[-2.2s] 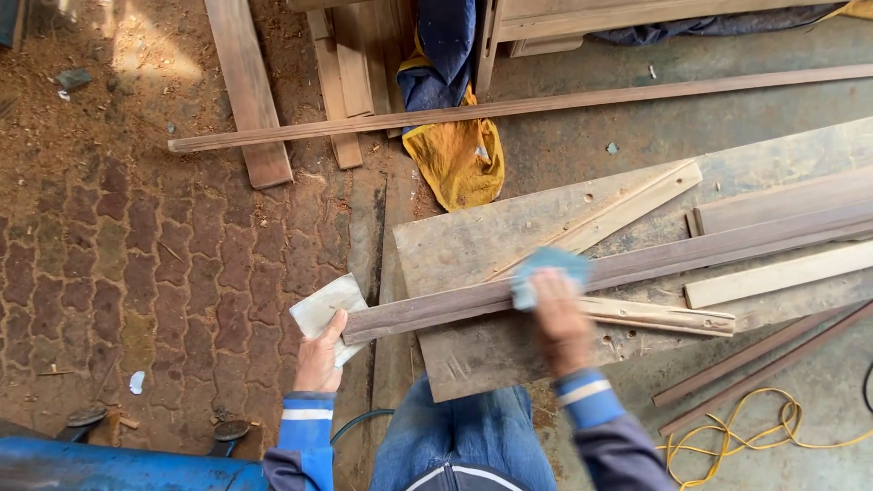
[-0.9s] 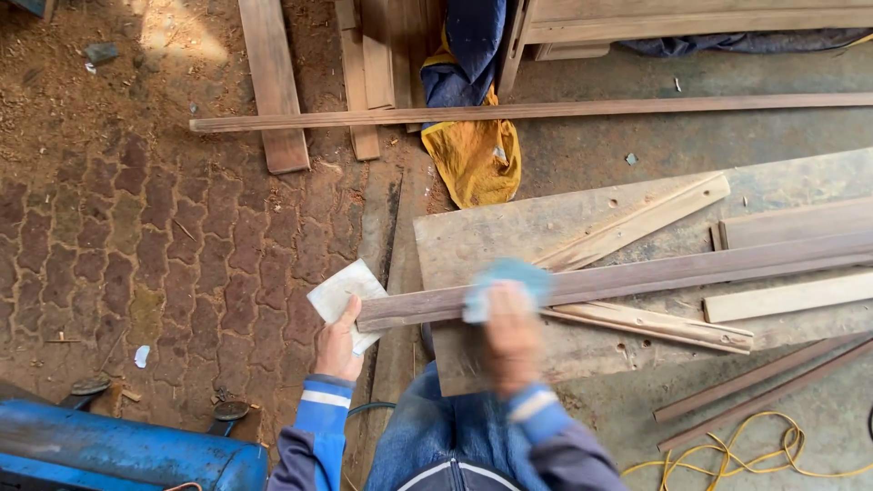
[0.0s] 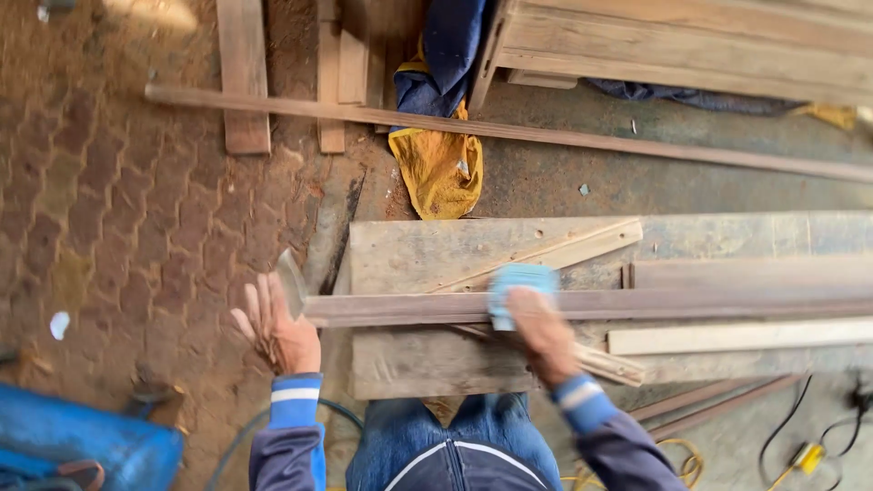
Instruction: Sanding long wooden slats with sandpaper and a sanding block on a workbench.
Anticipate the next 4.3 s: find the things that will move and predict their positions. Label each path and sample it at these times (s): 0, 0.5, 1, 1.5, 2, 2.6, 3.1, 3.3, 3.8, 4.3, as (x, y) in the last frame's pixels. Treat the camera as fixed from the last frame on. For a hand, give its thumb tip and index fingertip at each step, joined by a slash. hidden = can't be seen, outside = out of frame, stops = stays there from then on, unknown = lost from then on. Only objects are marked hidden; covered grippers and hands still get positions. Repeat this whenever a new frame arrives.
long dark wooden slat: (600, 304) (593, 311) (594, 304) (604, 303) (605, 305) (556, 301) (505, 299) (480, 298) (437, 296) (460, 302)
blue sandpaper: (522, 291) (441, 312) (432, 314) (489, 313) (704, 305) (402, 301) (383, 294) (308, 288) (316, 309) (383, 318)
white sandpaper: (291, 282) (367, 283) (365, 282) (364, 280) (373, 280) (523, 288) (507, 286) (499, 285) (484, 283) (508, 293)
left hand: (304, 308)/(285, 294) (382, 312)/(356, 268) (379, 304)/(355, 267) (381, 307)/(354, 265) (379, 311)/(369, 266) (498, 314)/(496, 278) unknown
right hand: (527, 323)/(507, 299) (465, 352)/(431, 332) (460, 348)/(427, 327) (505, 340)/(469, 328) (720, 336)/(693, 311) (417, 331)/(381, 319) (402, 317)/(361, 310) (325, 319)/(287, 310) (335, 343)/(300, 331) (402, 344)/(364, 332)

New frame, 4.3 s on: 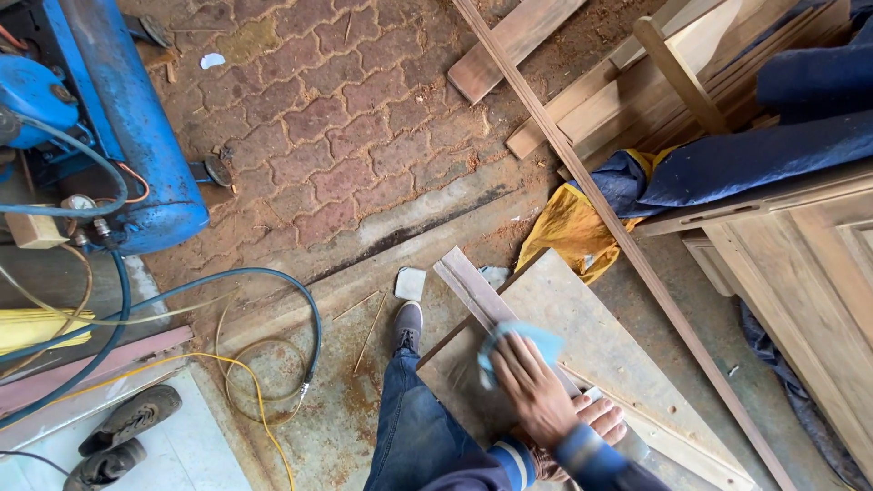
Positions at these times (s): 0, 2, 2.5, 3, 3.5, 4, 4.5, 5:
long dark wooden slat: (573, 396) (644, 448) (567, 378) (573, 383) (633, 460) (640, 471) (649, 474) (662, 487)
blue sandpaper: (518, 349) (514, 296) (466, 268) (456, 256) (684, 490) (495, 293) (508, 294) (612, 427)
white sandpaper: (617, 430) (595, 386) (625, 427) (625, 437) (571, 396) (445, 224) (447, 228) (444, 237)
left hand: (610, 463)/(627, 420) outside/(622, 475) (604, 455)/(623, 418) (600, 460)/(622, 421) (529, 388)/(586, 377) (450, 236)/(422, 249) (450, 237)/(444, 241) (451, 241)/(449, 239)
right hand: (511, 384)/(495, 345) (506, 336)/(492, 302) (452, 310)/(439, 275) (445, 295)/(432, 260) outside/(656, 475) (470, 331)/(484, 294) (503, 332)/(510, 300) (576, 423)/(597, 414)

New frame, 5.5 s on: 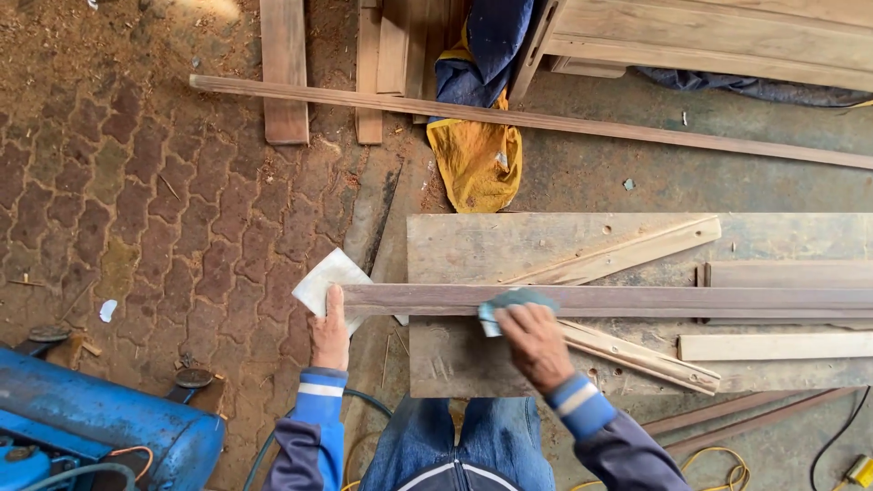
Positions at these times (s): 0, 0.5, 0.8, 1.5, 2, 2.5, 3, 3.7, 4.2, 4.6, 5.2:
long dark wooden slat: (607, 301) (594, 303) (589, 303) (592, 316) (539, 317) (566, 315) (616, 315) (591, 322) (595, 315) (592, 316) (583, 322)
blue sandpaper: (516, 307) (524, 306) (373, 298) (390, 333) (389, 334) (713, 312) (551, 303) (655, 309) (648, 320) (639, 323) (540, 310)
white sandpaper: (334, 288) (333, 294) (329, 286) (292, 314) (283, 313) (282, 316) (272, 315) (277, 316) (272, 312) (276, 313) (283, 313)
left hand: (333, 290)/(340, 284) (332, 293)/(343, 289) (332, 292)/(348, 298) (295, 307)/(310, 303) (281, 324)/(289, 307) (278, 312)/(295, 306) (267, 308)/(283, 302) (275, 312)/(280, 308) (272, 308)/(278, 309) (273, 306)/(279, 304) (274, 310)/(295, 302)
right hand: (507, 325)/(489, 313) (521, 328)/(502, 310) (386, 326)/(371, 319) (415, 348)/(402, 337) (410, 352)/(396, 336) (691, 324)/(690, 318) (557, 340)/(542, 307) (616, 327)/(618, 307) (608, 336)/(614, 318) (616, 340)/(622, 320) (514, 339)/(499, 313)

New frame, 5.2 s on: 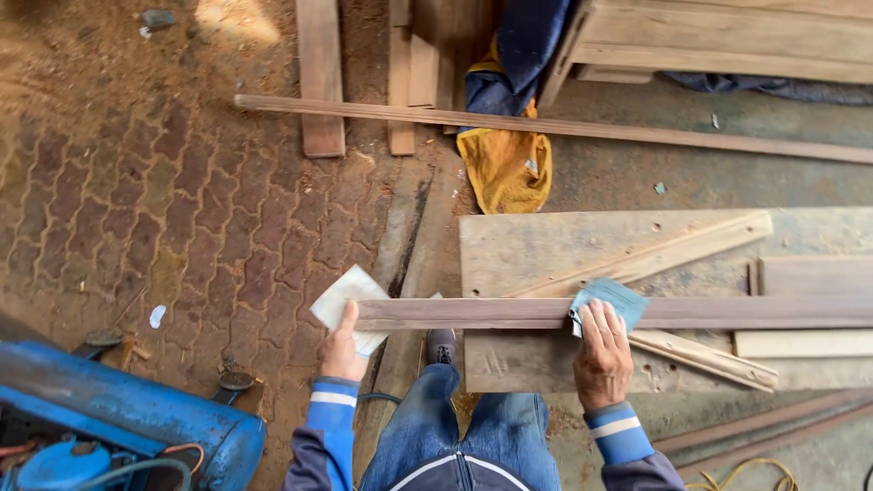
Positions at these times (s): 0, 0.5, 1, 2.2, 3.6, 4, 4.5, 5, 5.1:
long dark wooden slat: (655, 312) (597, 314) (597, 310) outside outside outside outside outside outside
blue sandpaper: (607, 303) (512, 298) (457, 300) outside (858, 287) (766, 300) outside outside outside
white sandpaper: (352, 307) (354, 310) (359, 304) (617, 309) (627, 320) (647, 323) (717, 280) (849, 244) (846, 236)
left hand: (346, 303)/(362, 297) (348, 304)/(373, 298) (339, 302)/(366, 292) (605, 317)/(633, 299) (609, 327)/(646, 305) (628, 329)/(666, 303) (705, 287)/(736, 268) (848, 257)/(845, 246) (826, 251)/(848, 227)
right hand: (579, 331)/(566, 305) (506, 332)/(486, 303) (450, 343)/(431, 313) outside (846, 301)/(846, 289) (769, 319)/(763, 303) outside outside outside

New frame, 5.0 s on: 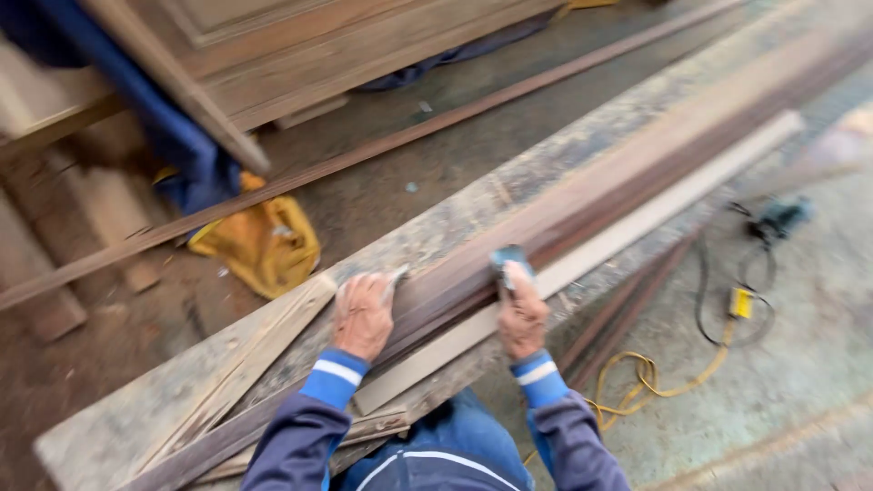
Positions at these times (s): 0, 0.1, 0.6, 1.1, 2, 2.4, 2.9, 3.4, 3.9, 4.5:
long dark wooden slat: (546, 248) (546, 248) (540, 250) (546, 245) (560, 239) (536, 247) (464, 293) (465, 293) (428, 310) (371, 349)
blue sandpaper: (511, 266) (523, 262) (484, 274) (444, 285) (480, 295) (468, 299) (497, 283) (530, 257) (507, 264) (282, 400)
white sandpaper: (387, 284) (371, 284) (351, 360) (351, 354) (352, 358) (354, 356) (355, 355) (355, 355) (352, 355) (238, 403)
left hand: (389, 297)/(387, 285) (361, 307)/(366, 277) (351, 385)/(353, 338) (337, 373)/(354, 334) (338, 376)/(357, 335) (337, 373)/(359, 334) (341, 373)/(359, 335) (340, 374)/(358, 337) (335, 375)/(354, 335) (208, 421)/(217, 375)
right hand: (507, 287)/(509, 269) (519, 286)/(518, 264) (479, 296)/(473, 287) (447, 302)/(442, 287) (481, 305)/(484, 287) (458, 318)/(453, 311) (493, 302)/(483, 298) (507, 284)/(501, 276) (490, 287)/(489, 277) (298, 423)/(286, 416)

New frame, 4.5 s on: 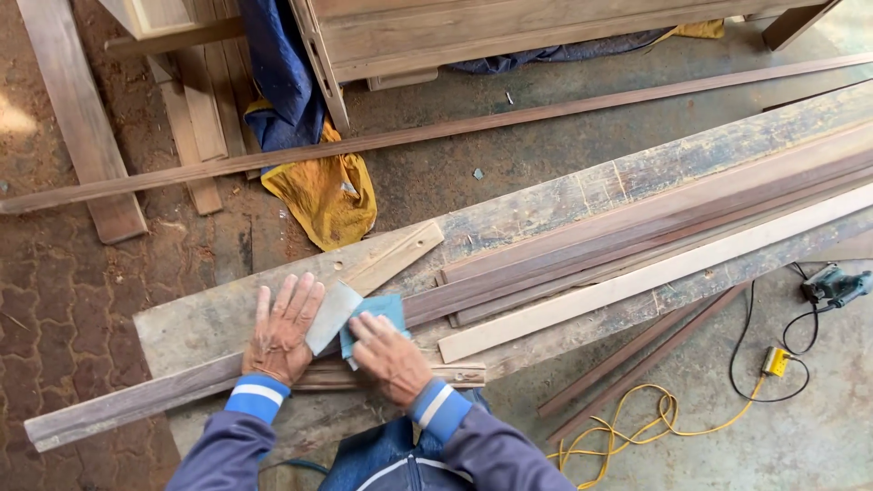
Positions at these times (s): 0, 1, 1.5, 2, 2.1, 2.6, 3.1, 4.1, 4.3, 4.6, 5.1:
long dark wooden slat: (464, 295) (404, 314) (407, 310) (461, 291) (465, 289) (506, 274) (575, 256) (620, 259) (598, 262) (491, 285) (452, 299)
blue sandpaper: (374, 322) (443, 293) (430, 288) (417, 296) (414, 307) (433, 295) (457, 283) (546, 268) (651, 234) (431, 308) (396, 330)
white sandpaper: (331, 315) (335, 319) (333, 317) (331, 320) (331, 320) (326, 320) (324, 322) (299, 333) (303, 334) (328, 318) (331, 324)
left hand: (300, 325)/(320, 284) (306, 329)/(315, 286) (307, 331)/(314, 287) (303, 331)/(310, 290) (304, 330)/(310, 289) (305, 328)/(309, 285) (298, 324)/(308, 287) (285, 329)/(281, 312) (282, 330)/(289, 306) (295, 322)/(316, 283) (297, 331)/(314, 288)
right hand: (384, 347)/(376, 337) (439, 314)/(437, 304) (427, 295)/(445, 282) (413, 311)/(418, 297) (415, 316)/(417, 303) (439, 302)/(442, 290) (465, 291)/(466, 279) (561, 270)/(564, 257) (631, 252)/(634, 237) (457, 336)/(440, 315) (419, 348)/(393, 337)

